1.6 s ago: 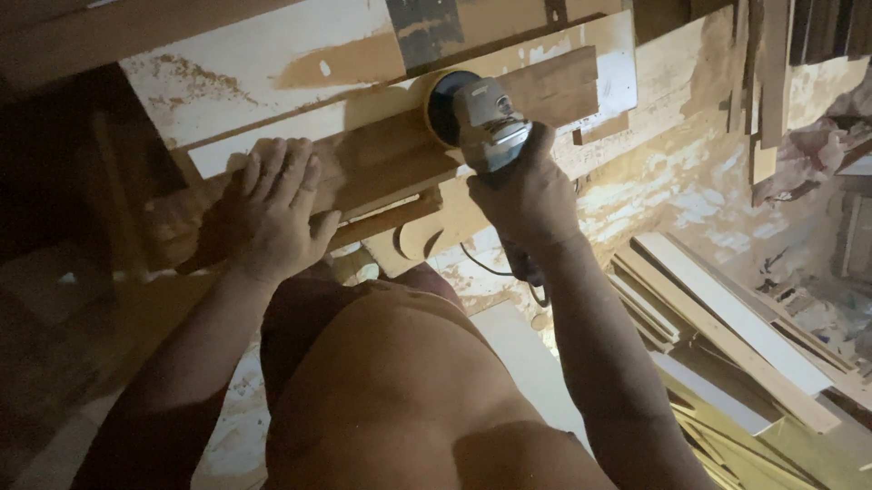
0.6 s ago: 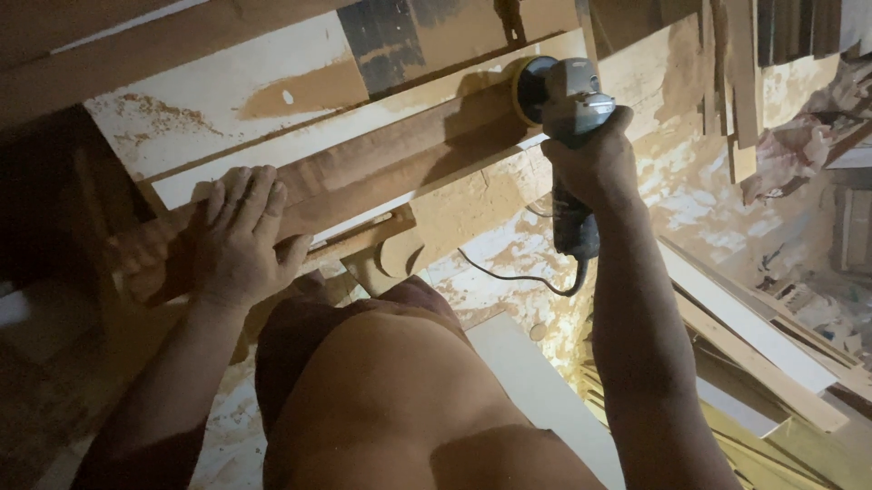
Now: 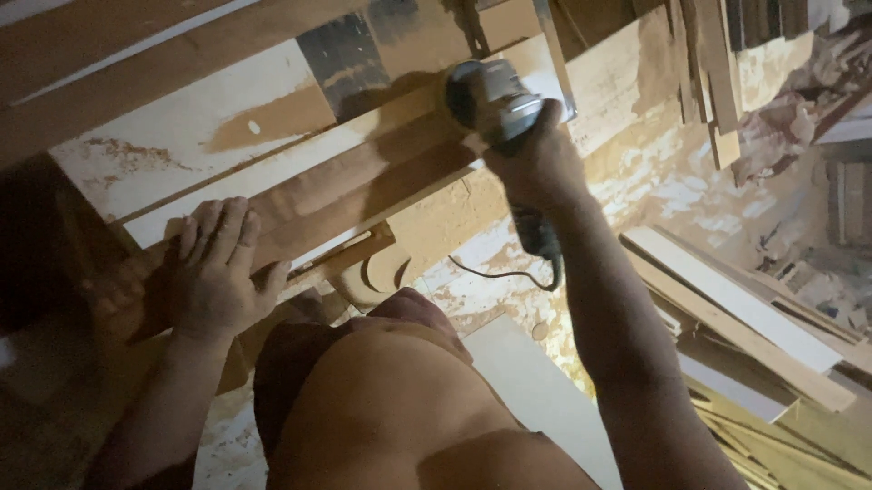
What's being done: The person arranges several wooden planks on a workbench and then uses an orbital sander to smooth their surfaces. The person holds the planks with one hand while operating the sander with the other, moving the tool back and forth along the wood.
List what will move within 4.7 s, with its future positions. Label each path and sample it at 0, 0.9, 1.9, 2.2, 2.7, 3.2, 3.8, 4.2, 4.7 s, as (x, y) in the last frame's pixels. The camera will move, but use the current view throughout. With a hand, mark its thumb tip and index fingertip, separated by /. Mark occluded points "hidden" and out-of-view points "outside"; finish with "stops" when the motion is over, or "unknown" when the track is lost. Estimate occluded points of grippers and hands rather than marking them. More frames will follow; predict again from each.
corded electric disc sander: (511, 122) (549, 113) (501, 129) (430, 152) (398, 157) (542, 110) (415, 151) (554, 104) (462, 148)
right hand: (474, 144)/(534, 121) (523, 145)/(572, 113) (480, 164)/(528, 125) (421, 193)/(458, 145) (386, 195)/(426, 149) (514, 140)/(565, 107) (415, 184)/(441, 148) (528, 133)/(579, 104) (447, 186)/(491, 144)

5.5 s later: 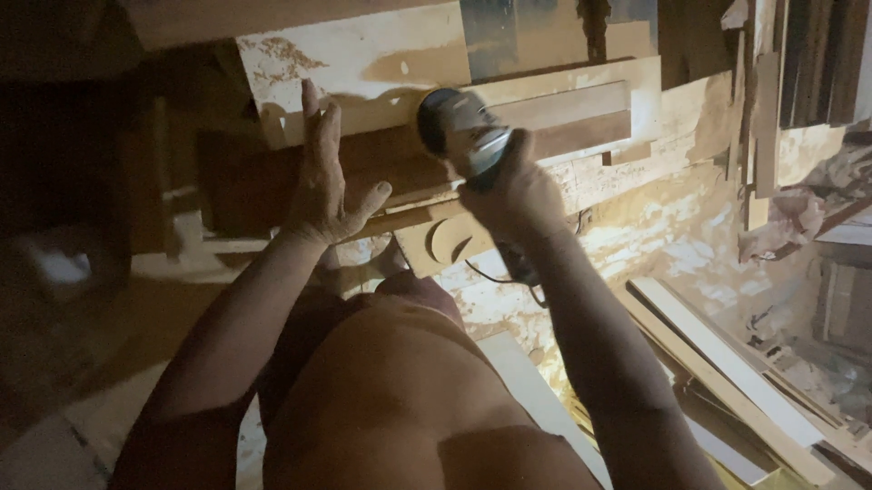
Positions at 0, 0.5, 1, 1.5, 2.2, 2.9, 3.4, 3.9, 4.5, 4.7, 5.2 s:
corded electric disc sander: (478, 152) (430, 153) (429, 148) (526, 126) (672, 114) (555, 149) (443, 162) (447, 159) (417, 153) (414, 152) (532, 132)
long brown wooden plank: (416, 143) (401, 130) (415, 124) (440, 124) (458, 124) (449, 133) (421, 144) (405, 146) (405, 134) (410, 135) (432, 131)
left hand: (384, 181)/(334, 106) (354, 181)/(303, 97) (355, 179)/(301, 91) (359, 179)/(322, 97) (381, 176)/(340, 104) (371, 178)/(328, 109) (328, 173)/(297, 106) (304, 167)/(278, 105) (306, 157)/(277, 101) (305, 153)/(274, 97) (283, 132)/(264, 94)
right hand: (461, 183)/(505, 149) (421, 186)/(465, 151) (418, 183)/(461, 148) (505, 161)/(551, 131) (644, 133)/(699, 120) (539, 186)/(582, 152) (444, 197)/(474, 161) (438, 195)/(472, 156) (414, 189)/(447, 155) (407, 189)/(444, 148) (514, 165)/(559, 135)

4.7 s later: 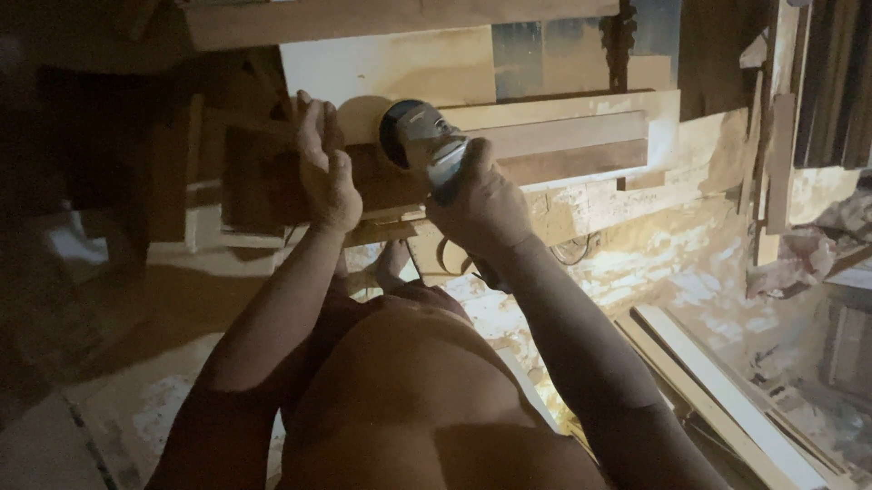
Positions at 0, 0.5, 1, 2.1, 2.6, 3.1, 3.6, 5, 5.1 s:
corded electric disc sander: (441, 162) (555, 152) (646, 154) (675, 322) (671, 316) (654, 308) (657, 309) (610, 168) (623, 168)
long brown wooden plank: (439, 146) (458, 144) (480, 141) (488, 139) (651, 51) (453, 140) (478, 147) (447, 152) (448, 151)
left hand: (339, 155)/(314, 101) (319, 133)/(304, 96) (345, 136)/(327, 100) (471, 151)/(469, 132) (627, 105)/(594, 98) (462, 143)/(449, 144) (504, 173)/(485, 166) (479, 189)/(466, 150) (481, 193)/(470, 149)
right hand: (430, 197)/(470, 161) (535, 183)/(581, 157) (614, 171)/(671, 160) (660, 316)/(680, 331) (657, 316)/(673, 326) (641, 306)/(656, 310) (646, 314)/(664, 314) (585, 195)/(631, 169) (596, 194)/(645, 169)

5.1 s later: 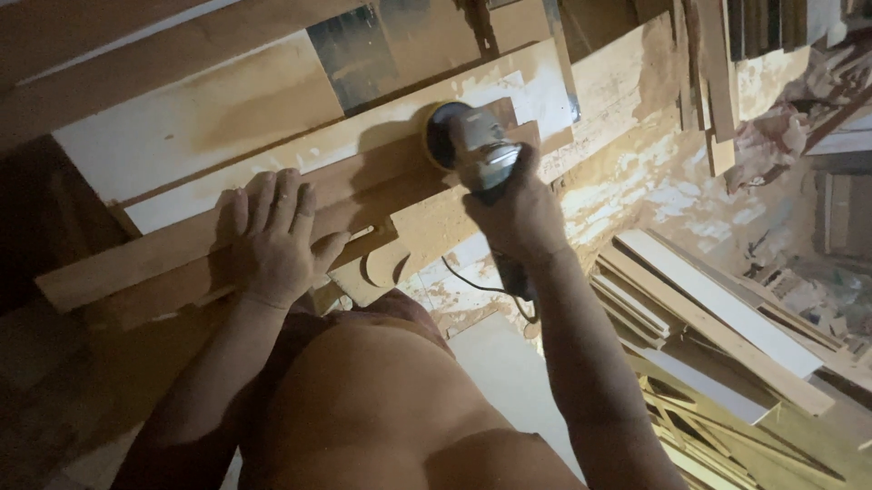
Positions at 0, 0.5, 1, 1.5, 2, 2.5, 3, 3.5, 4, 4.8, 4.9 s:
corded electric disc sander: (486, 165) (525, 153) (538, 155) (523, 151) (548, 144) (498, 140) (479, 145) (543, 148) (429, 193) (476, 177) (432, 193)
left hand: (346, 229)/(313, 189) (345, 226)/(312, 187) (350, 227)/(312, 189) (348, 227)/(313, 188) (349, 228)/(312, 190) (346, 226)/(313, 186) (345, 223)/(311, 188) (347, 225)/(313, 188) (328, 220)/(307, 183) (345, 226)/(309, 182) (334, 227)/(308, 177)
right hand: (465, 201)/(511, 158) (503, 185)/(552, 151) (513, 187)/(561, 153) (512, 180)/(559, 146) (526, 173)/(575, 139) (477, 175)/(527, 135) (467, 182)/(507, 136) (518, 176)/(567, 144) (428, 235)/(459, 178) (466, 216)/(506, 172) (431, 232)/(466, 181)

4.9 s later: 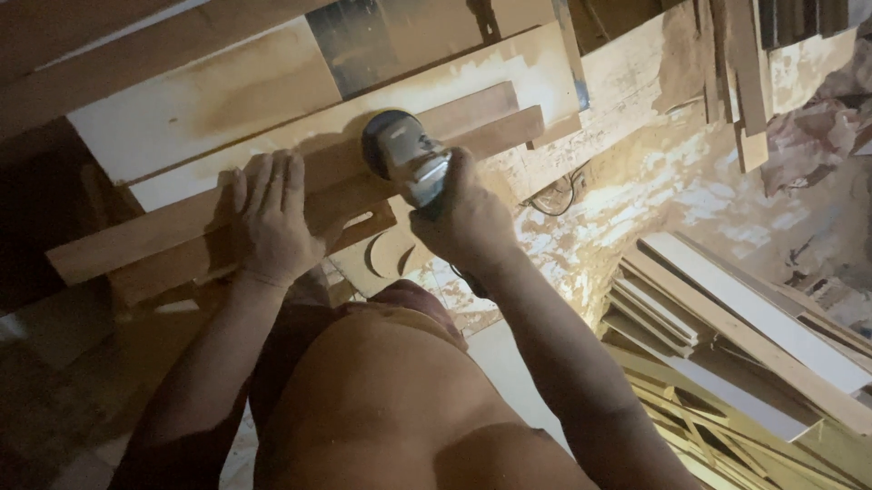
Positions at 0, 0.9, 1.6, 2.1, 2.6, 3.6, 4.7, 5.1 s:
corded electric disc sander: (421, 173) (472, 151) (346, 189) (239, 232) (502, 132) (599, 285) (572, 274) (521, 232)
long brown wooden plank: (293, 178) (286, 183) (279, 183) (305, 179) (316, 171) (336, 181) (330, 163) (322, 172)
left hand: (328, 210)/(299, 158) (281, 242)/(230, 184) (89, 249)/(94, 244) (88, 250)/(93, 249) (80, 255)/(83, 245) (108, 274)/(119, 256) (164, 244)/(124, 197) (321, 230)/(305, 189)
right hand: (421, 213)/(455, 160) (458, 190)/(499, 146) (350, 232)/(376, 178) (258, 259)/(277, 207) (472, 160)/(530, 129) (582, 288)/(607, 282) (547, 286)/(587, 269) (487, 255)/(548, 225)

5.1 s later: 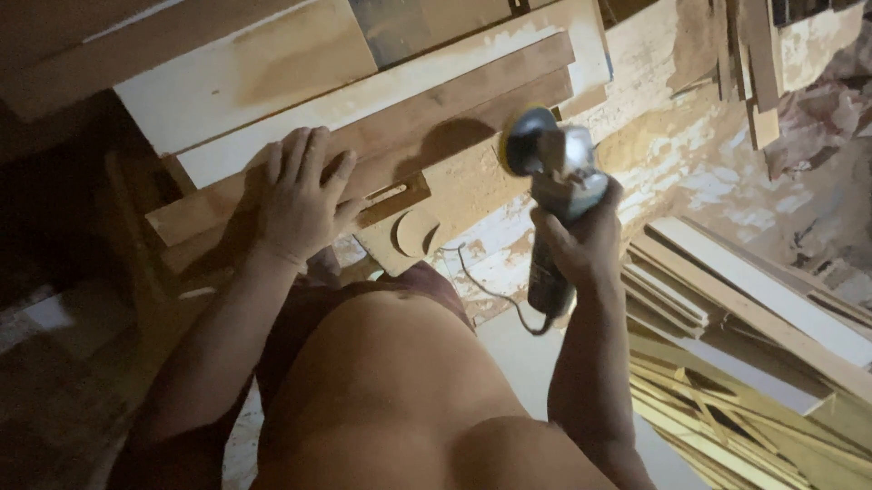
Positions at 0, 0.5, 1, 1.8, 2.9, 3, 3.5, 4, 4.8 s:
corded electric disc sander: (567, 189) (472, 140) (439, 132) (577, 74) (455, 109) (496, 94) (601, 80) (526, 101) (356, 154)
long brown wooden plank: (368, 135) (356, 136) (359, 136) (363, 128) (363, 132) (362, 127) (367, 127) (351, 132) (323, 152)
left hand: (365, 195)/(353, 152) (351, 195)/(332, 143) (328, 194)/(320, 166) (357, 187)/(325, 140) (327, 186)/(316, 148) (344, 189)/(318, 145) (349, 184)/(319, 143) (300, 178)/(266, 141) (154, 213)/(165, 221)
right hand: (534, 212)/(593, 183) (454, 178)/(503, 127) (428, 178)/(465, 118) (557, 107)/(609, 70) (447, 151)/(484, 92) (480, 137)/(522, 86) (577, 109)/(632, 81) (513, 139)/(557, 98) (363, 201)/(382, 139)

